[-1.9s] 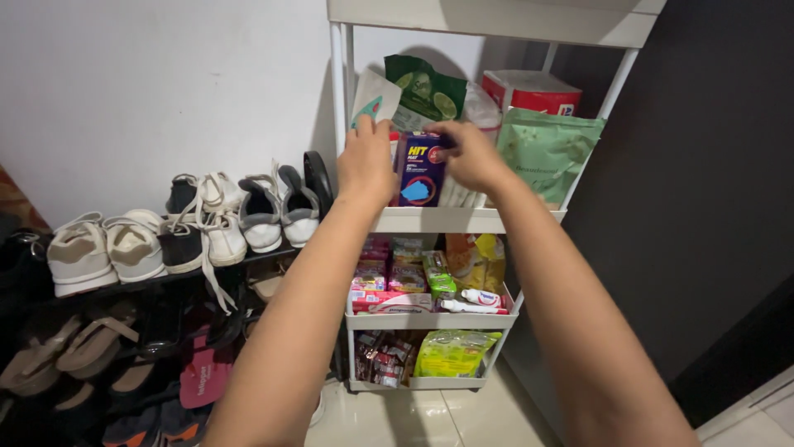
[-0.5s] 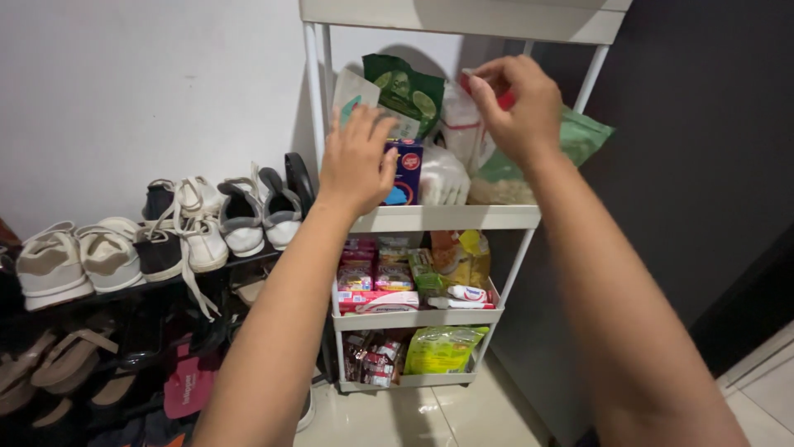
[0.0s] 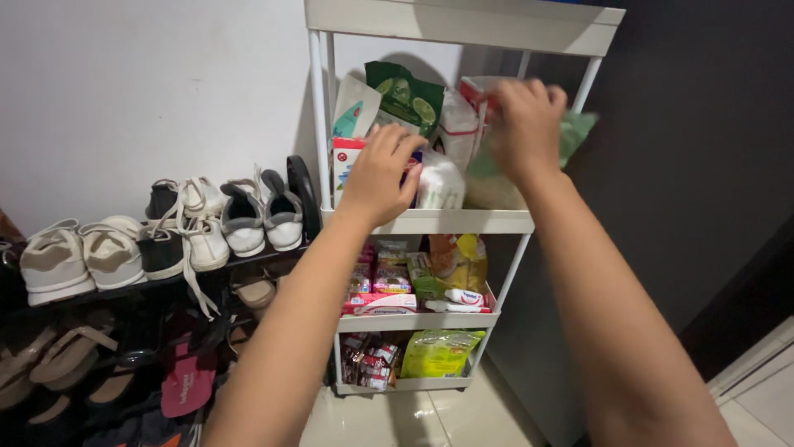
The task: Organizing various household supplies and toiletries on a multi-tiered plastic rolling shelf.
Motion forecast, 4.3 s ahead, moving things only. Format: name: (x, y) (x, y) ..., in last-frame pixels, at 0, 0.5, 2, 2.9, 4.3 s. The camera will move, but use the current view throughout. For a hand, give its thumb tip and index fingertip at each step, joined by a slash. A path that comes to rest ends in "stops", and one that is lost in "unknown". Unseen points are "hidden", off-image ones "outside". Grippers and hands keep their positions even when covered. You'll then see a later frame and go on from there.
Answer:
light green pouch: (527, 161) (392, 66) (443, 129) (510, 95) (502, 142)
Mitu baby wipes pack: hidden (527, 152) (461, 65) (397, 80) (415, 94)
left hand: (419, 169)/(421, 142) (411, 120)/(398, 113) (435, 165)/(424, 122) (405, 136)/(400, 114) (416, 144)/(415, 124)
right hand: (495, 114)/(487, 102) (404, 100)/(401, 56) (465, 76)/(474, 55) (549, 118)/(553, 107) (462, 181)/(529, 139)

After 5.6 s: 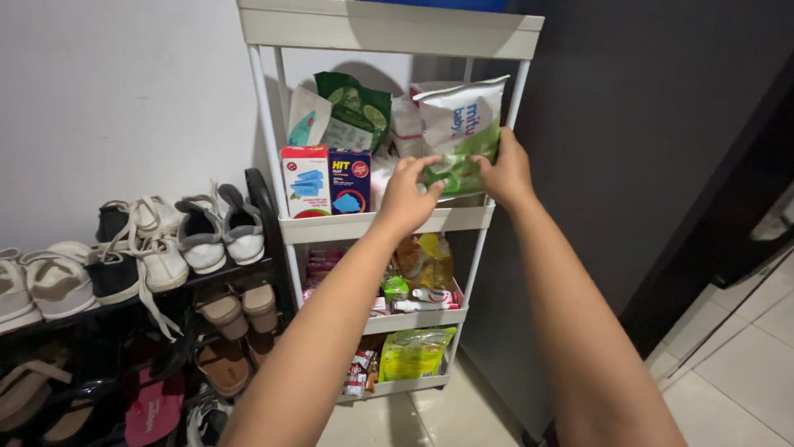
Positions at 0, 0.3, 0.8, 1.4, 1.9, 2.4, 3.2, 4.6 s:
Mitu baby wipes pack: (459, 139) (450, 150) (450, 163) (447, 159) (449, 170) stops
dark blue HIT box: (350, 183) (350, 183) (350, 183) (350, 183) (350, 183) (350, 183) (349, 180) (377, 186)
stack of white leaf-print pads: (382, 180) (382, 180) (382, 180) (382, 180) (371, 175) (366, 147) (280, 114) (267, 114)
left hand: (442, 186)/(441, 159) (439, 185)/(435, 160) (434, 184)/(429, 161) (419, 178)/(424, 157) (316, 157)/(318, 139) (329, 168)/(332, 153) (322, 130)/(302, 119) (304, 128)/(271, 116)
right hand: (474, 156)/(488, 137) (463, 192)/(483, 154) (488, 179)/(488, 170) (424, 156)/(453, 103) (366, 184)/(383, 143) (374, 171)/(396, 137) (357, 185)/(396, 152) (316, 192)/(324, 145)

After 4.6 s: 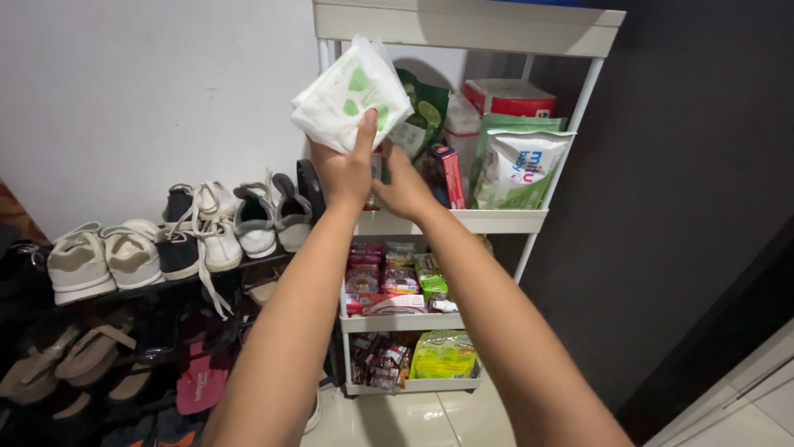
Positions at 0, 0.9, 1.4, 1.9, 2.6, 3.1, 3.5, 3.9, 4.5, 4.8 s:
red and white box: (378, 171) (425, 177) (432, 186) stops
stack of white leaf-print pads: (352, 97) (353, 111) (368, 116) (338, 97) (353, 114) (339, 103) (350, 109) (356, 110) (363, 107) (363, 119)
white leaf-print pad: hidden hidden (433, 112) (398, 169) (413, 188) stops
white leaf-print pad: hidden hidden hidden hidden (408, 116) (408, 145) (394, 173) (396, 190) stops
left hand: (371, 115)/(338, 101) (371, 129)/(350, 111) (376, 127)/(368, 113) (358, 114)/(317, 101) (361, 122)/(351, 110) (352, 113)/(321, 105) (362, 118)/(340, 107) (362, 117)/(361, 108) (367, 116)/(363, 109) (368, 126)/(354, 124)
right hand: (370, 180)/(383, 133) (408, 128)/(453, 68) (420, 130)/(424, 112) (404, 158)/(400, 138) (402, 128)/(395, 110) (428, 132)/(427, 121) (405, 184)/(410, 178) (418, 129)/(405, 115) (416, 131)/(407, 120) (416, 144)/(416, 128)

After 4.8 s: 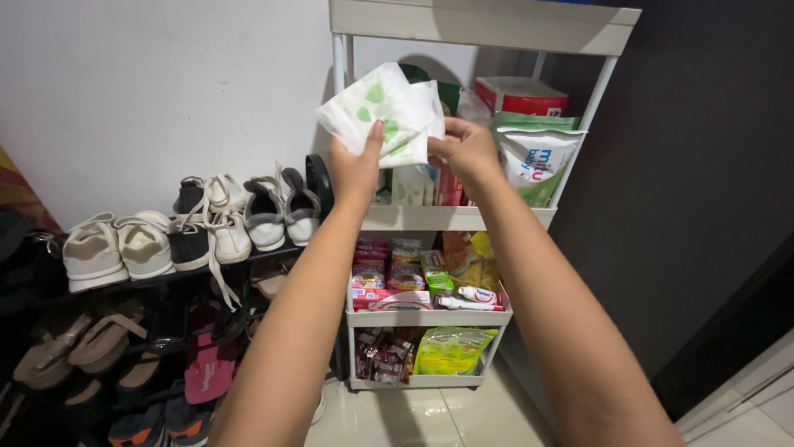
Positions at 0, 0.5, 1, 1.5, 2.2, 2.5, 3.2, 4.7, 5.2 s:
dark blue HIT box: (472, 174) (472, 174) (472, 174) (472, 174) (472, 174) (472, 174) hidden (416, 160) (423, 153)
red and white box: (448, 185) (448, 185) (448, 185) (448, 185) (448, 185) (448, 185) (419, 160) (398, 155) (394, 142)
stack of white leaf-print pads: (375, 115) (336, 104) (341, 118) (296, 102) (341, 121) (378, 147) (375, 169) stops
white leaf-print pad: (424, 122) (407, 137) (390, 184) (390, 194) hidden hidden hidden hidden hidden
white leaf-print pad: hidden hidden (386, 127) (388, 143) (383, 178) hidden hidden hidden hidden
left hand: (380, 123)/(366, 120) (342, 112)/(308, 108) (345, 123)/(318, 119) (298, 120)/(277, 112) (339, 126)/(303, 117) (363, 134)/(313, 97) (388, 164)/(362, 129) (427, 168)/(397, 138) (434, 187)/(434, 162)
right hand: (426, 141)/(427, 125) (416, 143)/(425, 124) (413, 155)/(413, 130) (407, 143)/(413, 108) (403, 148)/(399, 138) (396, 136)/(400, 106) (424, 141)/(447, 108) (419, 192)/(423, 185) (482, 158)/(504, 138)

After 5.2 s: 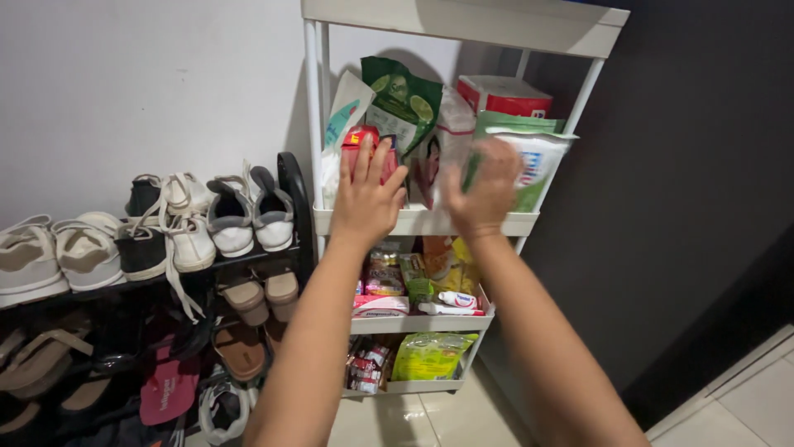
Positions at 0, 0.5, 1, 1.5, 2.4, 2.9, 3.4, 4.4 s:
Mitu baby wipes pack: (531, 169) (508, 167) (517, 185) stops
white and pink Alfamart cotton pack: (449, 139) (449, 139) (443, 146) (434, 156) (449, 174) (443, 165) (397, 142) (452, 143)
left hand: (404, 194)/(403, 168) (403, 193)/(401, 169) (402, 191)/(398, 177) (398, 186)/(395, 179) (404, 176)/(391, 151) (404, 155)/(392, 150) (372, 157)/(353, 146) (395, 193)/(412, 150)
right hand: (452, 165)/(474, 146) (506, 153)/(548, 154) (423, 176)/(467, 128) (437, 172)/(454, 152) (495, 139)/(493, 124) (507, 116)/(521, 97) (491, 136)/(474, 121) (432, 160)/(466, 117)

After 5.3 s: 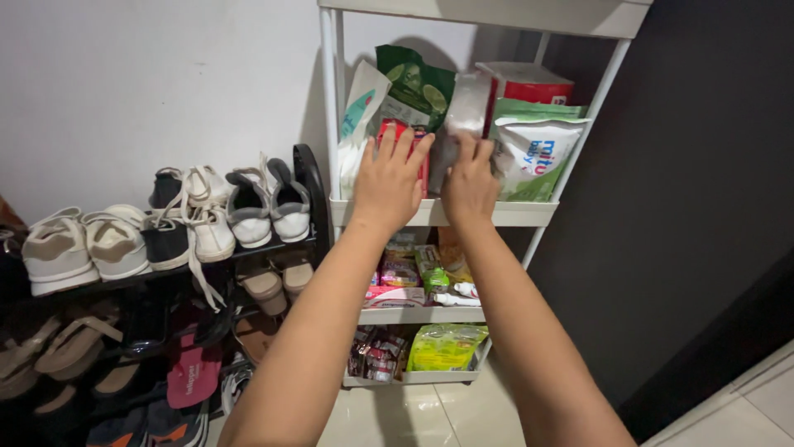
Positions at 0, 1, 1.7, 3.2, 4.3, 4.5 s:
light green pouch: (538, 110) (538, 110) (538, 110) (538, 110) (525, 144) (529, 151)
Mitu baby wipes pack: (535, 159) (535, 159) (535, 159) (444, 129) (424, 126) (428, 127)
white and pink Alfamart cotton pack: (464, 124) (463, 111) (448, 96) (428, 48) (397, 40) (408, 41)
left hand: (419, 185)/(429, 134) (419, 185)/(427, 134) (456, 218)/(430, 128) (454, 175)/(409, 128) (424, 165)/(389, 125) (427, 170)/(390, 121)
right hand: (450, 171)/(459, 134) (448, 179)/(455, 162) (439, 151)/(425, 147) (487, 75)/(487, 82) (524, 75)/(525, 70) (515, 90)/(514, 92)

